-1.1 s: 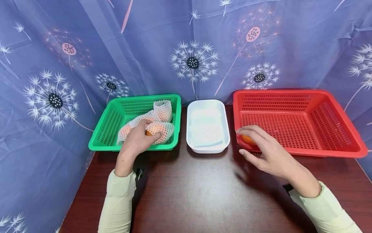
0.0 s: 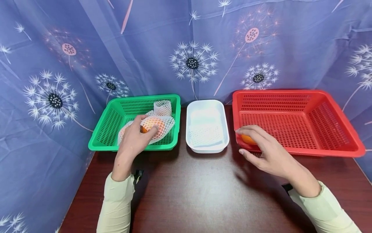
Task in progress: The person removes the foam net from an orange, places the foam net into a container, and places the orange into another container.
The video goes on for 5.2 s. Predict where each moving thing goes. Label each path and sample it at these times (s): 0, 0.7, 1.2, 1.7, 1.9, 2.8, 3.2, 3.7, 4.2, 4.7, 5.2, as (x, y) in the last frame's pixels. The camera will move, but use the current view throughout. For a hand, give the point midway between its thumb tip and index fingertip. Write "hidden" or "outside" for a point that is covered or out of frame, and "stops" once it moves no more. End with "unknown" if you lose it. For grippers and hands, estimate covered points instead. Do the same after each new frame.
orange: (152, 127) (158, 128) (162, 130) (170, 132) (175, 134) (187, 138) (190, 138) (195, 139) (197, 140) (201, 140) (205, 141)
white foam net: (159, 127) (164, 128) (167, 130) (174, 132) (179, 134) (192, 138) (196, 138) (201, 139) (203, 140) (206, 140) (208, 141)
left hand: (154, 120) (160, 121) (165, 123) (172, 126) (177, 129) (187, 133) (190, 134) (194, 135) (198, 136) (201, 136) (205, 138)
right hand: (241, 142) (240, 143) (240, 143) (239, 144) (238, 144) (234, 142) (230, 143) (227, 142) (224, 140) (224, 140) (220, 145)

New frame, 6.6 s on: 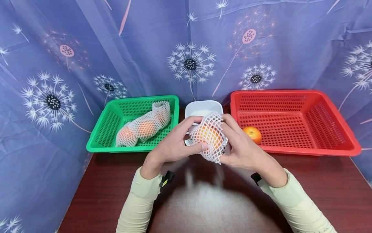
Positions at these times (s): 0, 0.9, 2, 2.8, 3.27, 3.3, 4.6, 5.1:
orange: (209, 137) (211, 139) (217, 137) (218, 136) (221, 135) (221, 134) (234, 125) (237, 124)
white foam net: (209, 137) (208, 138) (210, 137) (207, 135) (204, 133) (204, 133) (202, 128) (203, 131)
left hand: (209, 134) (205, 134) (206, 135) (203, 134) (199, 131) stops
right hand: (213, 142) (215, 144) (218, 143) (223, 140) (223, 136) (223, 135) (235, 128) (238, 126)

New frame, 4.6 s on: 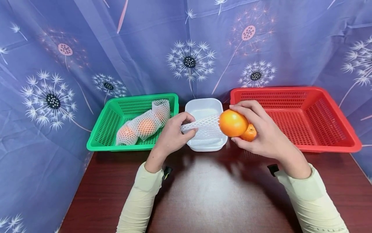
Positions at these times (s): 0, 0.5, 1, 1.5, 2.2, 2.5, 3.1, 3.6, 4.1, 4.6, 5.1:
orange: (233, 123) (236, 122) (242, 119) (247, 113) (251, 104) (251, 101) (251, 103) (249, 107) (247, 110) (245, 114) (245, 115)
white foam net: (201, 126) (202, 129) (204, 131) stops
left hand: (197, 127) (199, 126) (201, 126) (202, 126) (203, 126) (202, 126) (198, 124) (192, 122) (188, 121) (184, 120) (182, 120)
right hand: (234, 126) (237, 124) (245, 120) (249, 114) (252, 105) (252, 102) (251, 102) (249, 107) (248, 110) (246, 114) (246, 114)

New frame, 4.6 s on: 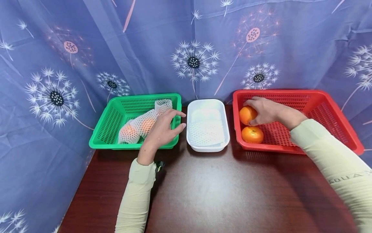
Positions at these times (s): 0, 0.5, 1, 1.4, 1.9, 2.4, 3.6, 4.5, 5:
left hand: (187, 120) (185, 120) (181, 120) (182, 120) (181, 120) (180, 120) (171, 119) (161, 122) (156, 123)
right hand: (249, 115) (248, 115) (248, 117) (247, 117) (247, 117) (249, 115) (252, 111) (254, 116) (252, 124)

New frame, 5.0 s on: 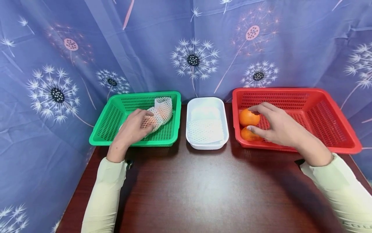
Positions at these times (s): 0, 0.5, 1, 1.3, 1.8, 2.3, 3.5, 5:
right hand: (250, 122) (245, 128) (241, 137) (239, 142) (236, 147) stops

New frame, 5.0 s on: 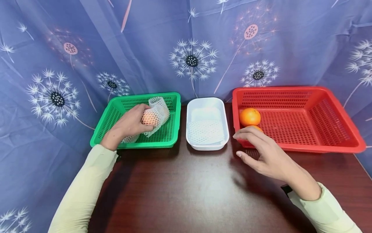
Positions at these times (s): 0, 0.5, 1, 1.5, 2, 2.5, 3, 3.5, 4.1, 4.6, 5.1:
orange in white foam net: (150, 119) (155, 119) (161, 120) (169, 123) (176, 126) (186, 129) (195, 133) (198, 133) (201, 131) (204, 130) (205, 130)
left hand: (154, 117) (159, 117) (164, 119) (173, 122) (181, 125) (188, 129) (196, 134) (201, 135) (206, 133) (206, 130) (206, 130)
right hand: (238, 147) (238, 147) (238, 147) (238, 147) (237, 146) (235, 143) (231, 140) (230, 136) (229, 131) (229, 126) (227, 126)

